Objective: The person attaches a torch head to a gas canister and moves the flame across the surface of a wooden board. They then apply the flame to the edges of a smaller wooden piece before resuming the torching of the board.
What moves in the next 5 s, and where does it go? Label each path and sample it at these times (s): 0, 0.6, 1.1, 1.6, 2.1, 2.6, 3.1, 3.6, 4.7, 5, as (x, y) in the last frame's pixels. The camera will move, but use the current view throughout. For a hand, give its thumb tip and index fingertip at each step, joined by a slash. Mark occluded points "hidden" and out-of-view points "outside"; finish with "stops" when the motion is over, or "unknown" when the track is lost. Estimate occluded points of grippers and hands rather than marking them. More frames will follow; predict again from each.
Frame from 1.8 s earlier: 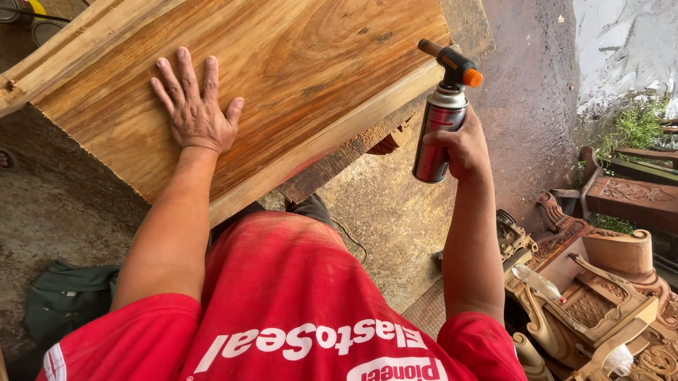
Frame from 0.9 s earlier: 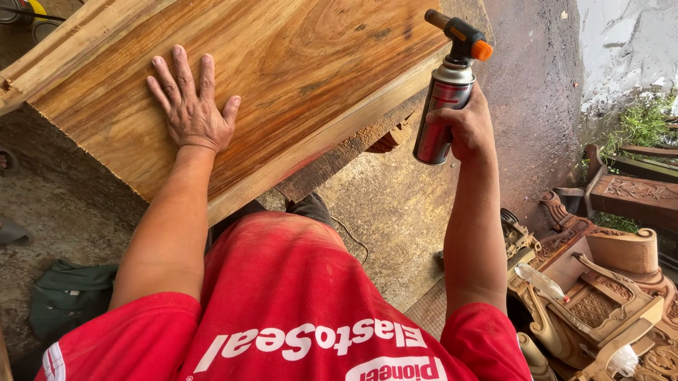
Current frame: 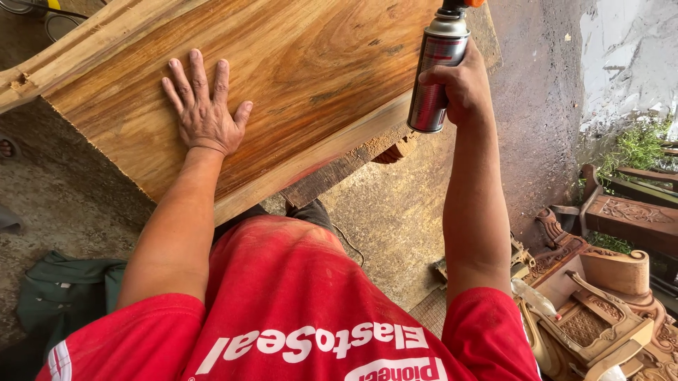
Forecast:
gas canister with torch head: (440, 64) (420, 59) (399, 41) (347, 85) (340, 175) (341, 192) (371, 176) (405, 156) (302, 189) (278, 206)
left hand: (251, 98)/(223, 56) (250, 99)/(223, 59) (248, 101)/(222, 58) (247, 103)/(217, 60) (208, 118)/(168, 84) (206, 168)/(151, 117) (209, 177)/(151, 113) (211, 175)/(152, 111) (208, 189)/(197, 176) (196, 222)/(193, 219)
right hand: (423, 77)/(440, 43) (403, 77)/(417, 40) (383, 61)/(395, 18) (336, 110)/(341, 67) (330, 201)/(335, 165) (332, 214)/(339, 180) (357, 196)/(370, 164) (389, 172)/(405, 142) (304, 217)/(297, 181) (286, 232)/(277, 196)

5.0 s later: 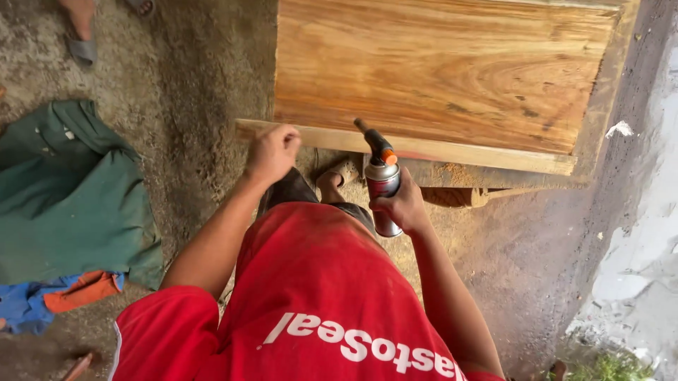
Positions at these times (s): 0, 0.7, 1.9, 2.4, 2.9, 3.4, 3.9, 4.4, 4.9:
gas canister with torch head: (382, 182) (360, 157) (373, 111) (377, 177) (370, 183) (384, 185) (398, 192) (358, 168) (388, 175)
left hand: (297, 142)/(295, 138) (306, 146)/(290, 131) (315, 165)/(300, 154) (313, 156)/(293, 155) (308, 151)/(301, 147) (308, 150)/(296, 143) (305, 150)/(293, 141) (304, 148)/(289, 139) (301, 144)/(290, 137)
right hand: (373, 206)/(386, 174) (349, 179)/(362, 149) (366, 131)/(371, 98) (369, 198)/(375, 166) (359, 203)/(370, 176) (370, 204)/(382, 180) (380, 207)/(402, 187) (342, 185)/(365, 161) (369, 189)/(394, 174)

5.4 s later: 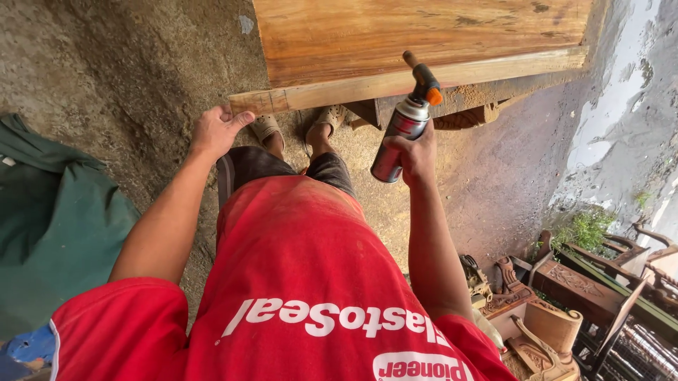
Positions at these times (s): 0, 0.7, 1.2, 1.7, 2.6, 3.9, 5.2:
gas canister with torch head: (406, 124) (352, 116) (325, 133) (322, 146) (380, 127) (331, 48) (369, 44)
left hand: (254, 116)/(234, 119) (252, 121)/(235, 120) (250, 121)/(234, 114) (249, 120)/(235, 113) (254, 120)/(220, 97) (309, 128)/(303, 72) (296, 95)/(301, 44)
right hand: (387, 141)/(407, 116) (339, 139)/(354, 109) (318, 160)/(328, 123) (316, 173)/(321, 134) (369, 150)/(384, 124) (313, 75)/(332, 37) (348, 63)/(369, 30)

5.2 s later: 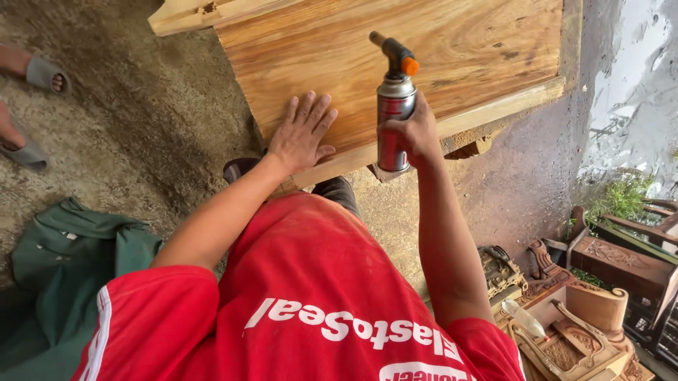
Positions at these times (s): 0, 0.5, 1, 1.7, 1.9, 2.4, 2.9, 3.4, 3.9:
gas canister with torch head: (395, 108) (391, 87) (402, 71) (469, 51) (495, 48) (571, 37) (557, 96) (554, 107) (579, 82)
left hand: (335, 150)/(333, 108) (332, 144)/(336, 105) (334, 142)/(339, 103) (335, 140)/(342, 100) (335, 139)/(342, 99) (336, 137)/(342, 99) stops
right hand: (380, 127)/(393, 95) (377, 108)/(388, 73) (388, 92)/(399, 59) (453, 69)/(468, 41) (478, 60)/(496, 34) (552, 46)/(577, 22) (538, 110)/(556, 81) (537, 119)/(554, 96) (560, 91)/(581, 76)

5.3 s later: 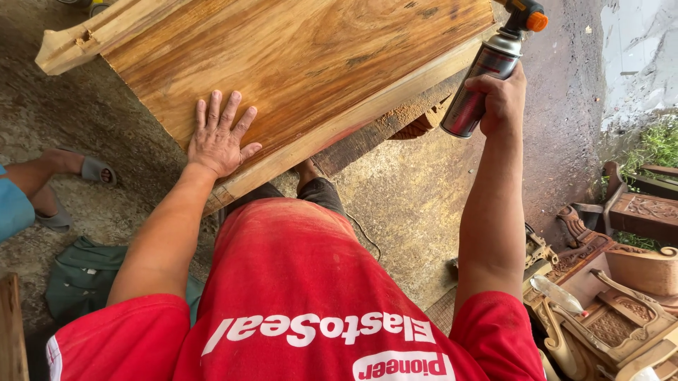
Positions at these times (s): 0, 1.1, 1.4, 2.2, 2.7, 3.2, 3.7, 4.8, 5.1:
gas canister with torch head: (488, 71) (415, 132) (389, 148) (404, 97) (389, 143) (374, 167) (362, 172) (311, 185) (289, 194)
left hand: (259, 146)/(254, 107) (260, 148)/(248, 102) (257, 158)/(226, 93) (247, 170)/(230, 98) (250, 169)/(231, 96) (244, 165)/(232, 100) (237, 156)/(230, 106) (219, 196)/(209, 186) (214, 201)/(204, 187)
right hand: (470, 83)/(492, 61) (400, 152)/(414, 121) (377, 169)/(387, 140) (389, 116)/(401, 84) (377, 165)/(389, 134) (360, 187)/(373, 158) (351, 193)/(362, 166) (311, 209)/(310, 178) (289, 217)/(287, 185)

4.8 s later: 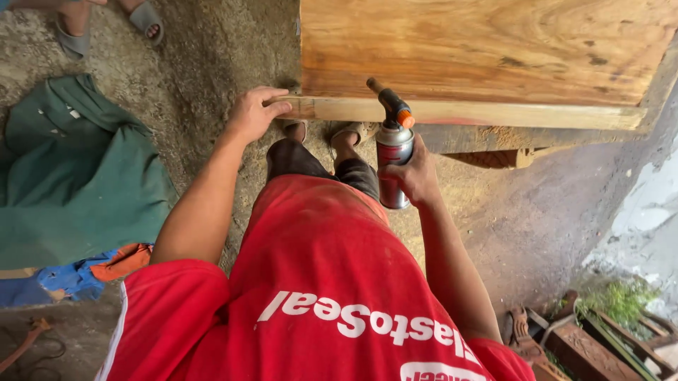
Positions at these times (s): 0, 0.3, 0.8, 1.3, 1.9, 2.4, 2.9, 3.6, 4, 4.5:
gas canister with torch head: (394, 149) (370, 144) (410, 149) (480, 160) (562, 158) (509, 139) (492, 126) (484, 129) (478, 134) (456, 134)
left hand: (289, 105)/(283, 90) (282, 106)/(280, 87) (299, 79)/(287, 46) (402, 52)/outside (392, 56)/(389, 4) (415, 120)/(413, 83) (466, 169)/(478, 110) (447, 156)/(459, 114) (437, 147)/(461, 109) (412, 124)/(445, 102)
right hand: (381, 170)/(394, 142) (357, 165)/(371, 134) (391, 168)/(411, 143) (455, 172)/(482, 151) (538, 163)/(570, 146) (481, 146)/(514, 128) (467, 139)/(495, 113) (529, 152)/(521, 158) (528, 169)/(498, 168) (486, 142)/(491, 143)

